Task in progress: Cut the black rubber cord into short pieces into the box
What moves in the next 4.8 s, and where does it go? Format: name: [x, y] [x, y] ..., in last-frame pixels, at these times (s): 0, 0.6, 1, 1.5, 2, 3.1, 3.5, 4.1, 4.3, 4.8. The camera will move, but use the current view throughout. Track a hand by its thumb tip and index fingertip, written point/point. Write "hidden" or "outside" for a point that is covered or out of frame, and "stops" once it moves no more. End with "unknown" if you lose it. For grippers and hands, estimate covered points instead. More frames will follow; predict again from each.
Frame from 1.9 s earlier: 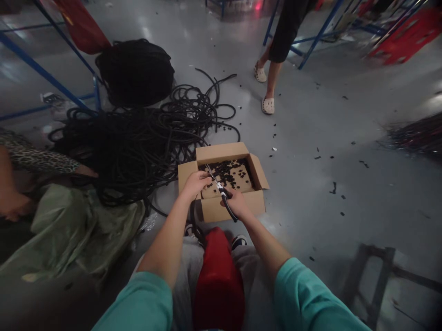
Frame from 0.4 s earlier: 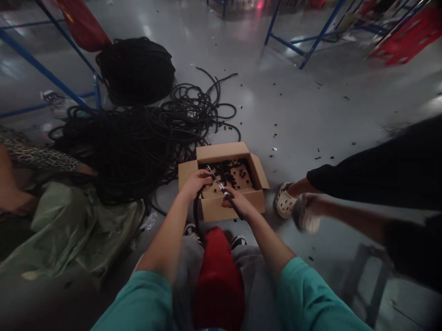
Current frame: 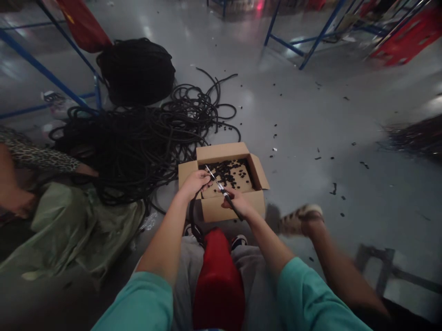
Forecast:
black rubber cord: [192, 210] [191, 212] [188, 220] [188, 220] [189, 219] [191, 214] [197, 208] [194, 209] [192, 211] [187, 213]

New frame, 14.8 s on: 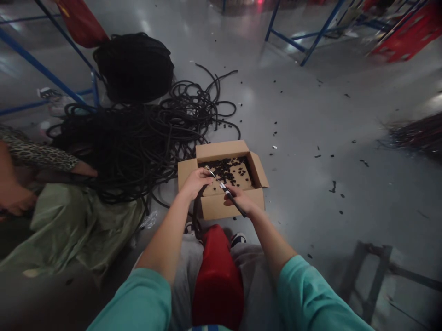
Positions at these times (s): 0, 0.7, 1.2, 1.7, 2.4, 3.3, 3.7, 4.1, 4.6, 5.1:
black rubber cord: [196, 207] [192, 211] [190, 212] [189, 211] [190, 211] [189, 210] [191, 205] [203, 201] [191, 208] [191, 211]
left hand: [216, 179]/[210, 175] [214, 179]/[213, 177] [210, 177]/[211, 180] [213, 176]/[207, 185] [213, 179]/[210, 177] [213, 176]/[209, 183] [209, 172]/[208, 174] [212, 172]/[210, 170] [215, 179]/[212, 178] [213, 179]/[212, 180]

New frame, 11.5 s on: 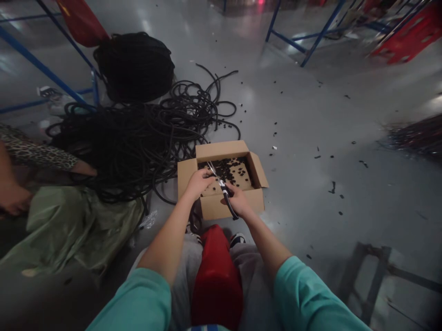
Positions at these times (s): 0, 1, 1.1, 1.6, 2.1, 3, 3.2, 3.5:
black rubber cord: [195, 210] [199, 213] [199, 213] [192, 212] [203, 202] [190, 210] stops
left hand: [215, 178]/[215, 177] [215, 178]/[217, 175] [214, 178]/[216, 176] [210, 177]/[210, 175] [212, 175]/[210, 167] [215, 179]/[211, 180] stops

